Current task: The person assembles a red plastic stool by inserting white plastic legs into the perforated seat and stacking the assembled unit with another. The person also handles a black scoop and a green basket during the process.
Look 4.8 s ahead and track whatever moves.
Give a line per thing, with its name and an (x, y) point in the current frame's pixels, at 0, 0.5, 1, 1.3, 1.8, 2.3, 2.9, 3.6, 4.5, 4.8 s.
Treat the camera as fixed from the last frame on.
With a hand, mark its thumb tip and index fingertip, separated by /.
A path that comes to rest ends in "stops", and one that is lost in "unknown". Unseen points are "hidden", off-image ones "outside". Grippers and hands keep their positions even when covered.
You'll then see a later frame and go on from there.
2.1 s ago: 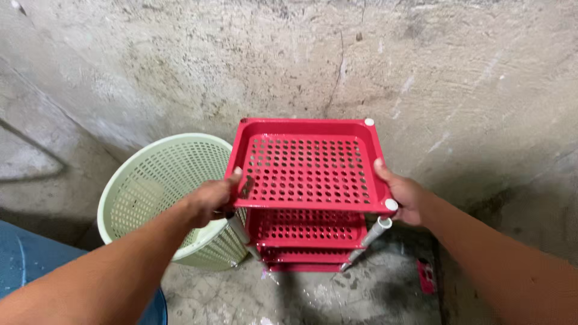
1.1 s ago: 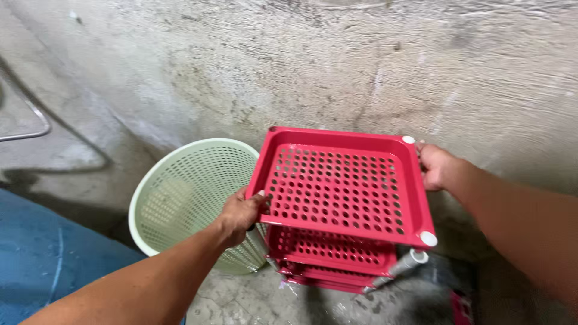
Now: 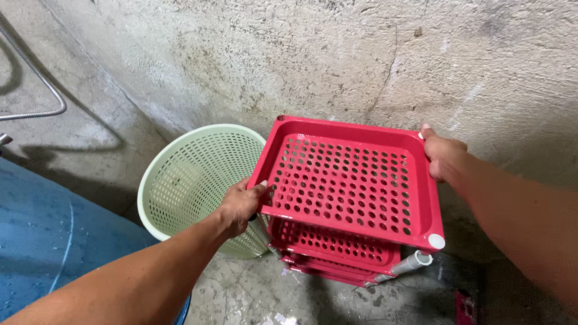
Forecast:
red perforated plastic tray: (345, 181) (344, 180) (343, 176) (354, 155) (350, 167) (344, 167) (337, 168) (326, 168) (316, 170) (270, 213)
left hand: (266, 182)/(272, 181) (263, 190)/(269, 184) (282, 163)/(259, 156) (435, 94)/(420, 84) (462, 130)/(431, 115) (446, 127)/(422, 116) (435, 126)/(421, 119) (446, 116)/(411, 109) (226, 173)/(227, 183) (162, 234)/(174, 235)
right hand: (426, 126)/(432, 147) (441, 141)/(414, 148) (415, 156)/(407, 142) (424, 129)/(424, 111) (432, 129)/(425, 119) (431, 132)/(427, 115) (432, 118)/(420, 117) (448, 122)/(434, 129) (405, 151)/(392, 154) (362, 170)/(348, 171)

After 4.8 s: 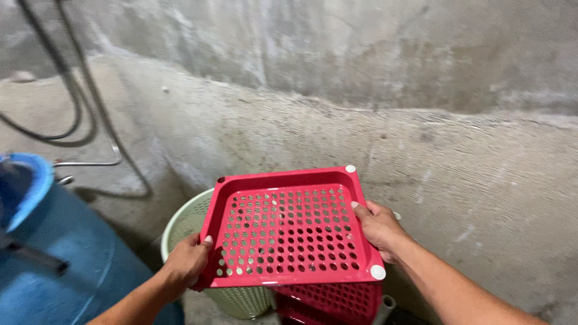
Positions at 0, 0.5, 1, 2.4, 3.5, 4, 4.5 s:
red perforated plastic tray: (287, 228) (226, 276) outside outside outside outside outside
left hand: (209, 233)/(214, 239) outside outside outside outside outside outside
right hand: (354, 203)/(345, 206) (264, 248)/(260, 251) outside outside outside outside outside

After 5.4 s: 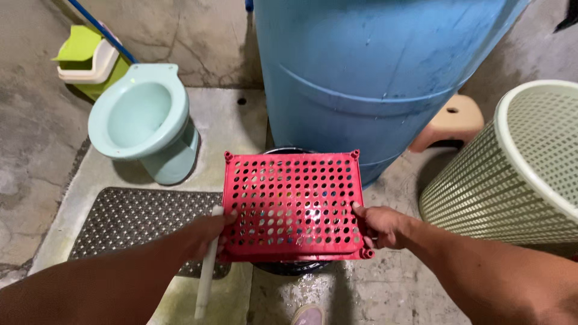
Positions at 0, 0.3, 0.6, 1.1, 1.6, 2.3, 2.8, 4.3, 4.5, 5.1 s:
red perforated plastic tray: (294, 206) (292, 209) (290, 206) outside stops
white plastic tube leg: (209, 262) (212, 262) (211, 256) (250, 240) (504, 221) outside outside outside outside outside
left hand: (236, 213)/(231, 229) (238, 215)/(231, 230) (238, 213)/(229, 228) (257, 194)/(260, 200) (543, 133)/(523, 154) outside outside outside outside outside
right hand: (353, 206)/(357, 221) (349, 205)/(353, 221) (348, 203)/(352, 219) (370, 186)/(367, 206) outside outside outside outside outside outside

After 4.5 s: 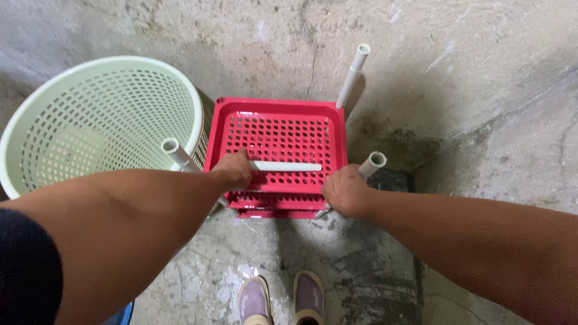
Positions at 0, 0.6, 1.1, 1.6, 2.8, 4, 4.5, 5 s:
white plastic tube leg: (282, 166) (269, 173) stops
white plastic tube leg: (366, 169) (365, 168) (372, 167) (318, 176) (254, 196) stops
white plastic tube leg: (182, 158) (182, 158) (175, 170) (167, 172) (154, 202) (155, 199) (158, 195) (156, 190)
left hand: (246, 168)/(242, 162) (253, 185)/(242, 176) (233, 188)/(227, 186) (206, 193)/(205, 183) (176, 192)/(176, 167) (172, 190)/(173, 170) (180, 189)/(171, 170) (185, 185)/(169, 170)
right hand: (340, 197)/(342, 191) (348, 199)/(351, 190) (342, 190)/(344, 188) (289, 180)/(288, 175) (203, 206)/(195, 182) (227, 228)/(205, 194) stops

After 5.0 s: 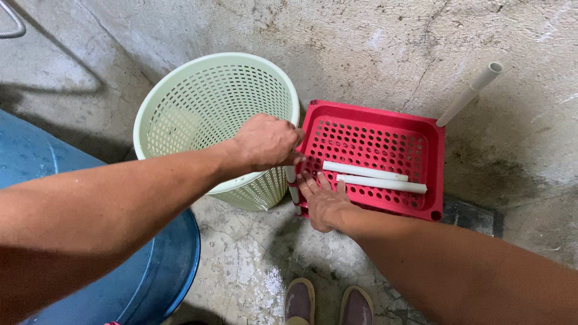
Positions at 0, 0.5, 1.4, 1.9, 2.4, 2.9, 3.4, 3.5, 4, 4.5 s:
white plastic tube leg: (291, 158) (291, 158) (287, 157) (292, 161) (292, 165) (295, 155) (360, 176) (367, 179) (446, 192) (446, 192)
left hand: (301, 161)/(288, 144) (299, 146)/(283, 148) (283, 163)/(281, 150) (300, 154)/(278, 150) (305, 146)/(267, 153) (301, 147)/(271, 146) (331, 166)/(321, 166) (332, 173)/(326, 167) (372, 203)/(359, 161) (416, 181)/(405, 134)
right hand: (321, 214)/(301, 174) (321, 217)/(302, 174) (325, 219)/(300, 177) (323, 223)/(301, 177) (326, 225)/(301, 180) (306, 208)/(318, 172) (378, 192)/(380, 174) (388, 197)/(390, 177) (406, 195)/(409, 166) (450, 140)/(483, 117)

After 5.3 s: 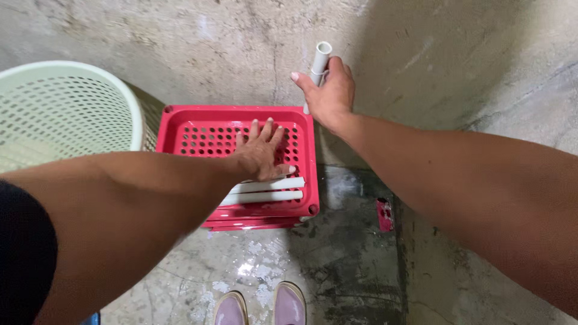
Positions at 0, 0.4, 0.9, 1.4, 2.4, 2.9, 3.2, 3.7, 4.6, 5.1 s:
white plastic tube leg: (316, 76) (328, 75) (331, 76) (331, 75) (329, 74) (326, 77) (328, 74) (326, 75) (324, 74) (322, 73)
left hand: (295, 175)/(281, 126) (310, 200)/(295, 147) (311, 200)/(297, 146) stops
right hand: (294, 75)/(322, 71) (296, 67)/(324, 63) (315, 45)/(318, 70) (308, 42)/(321, 76) (310, 66)/(344, 30) (316, 60)/(330, 53) (320, 61)/(330, 56) (309, 65)/(341, 55) (309, 60)/(329, 45) (317, 56)/(331, 55)

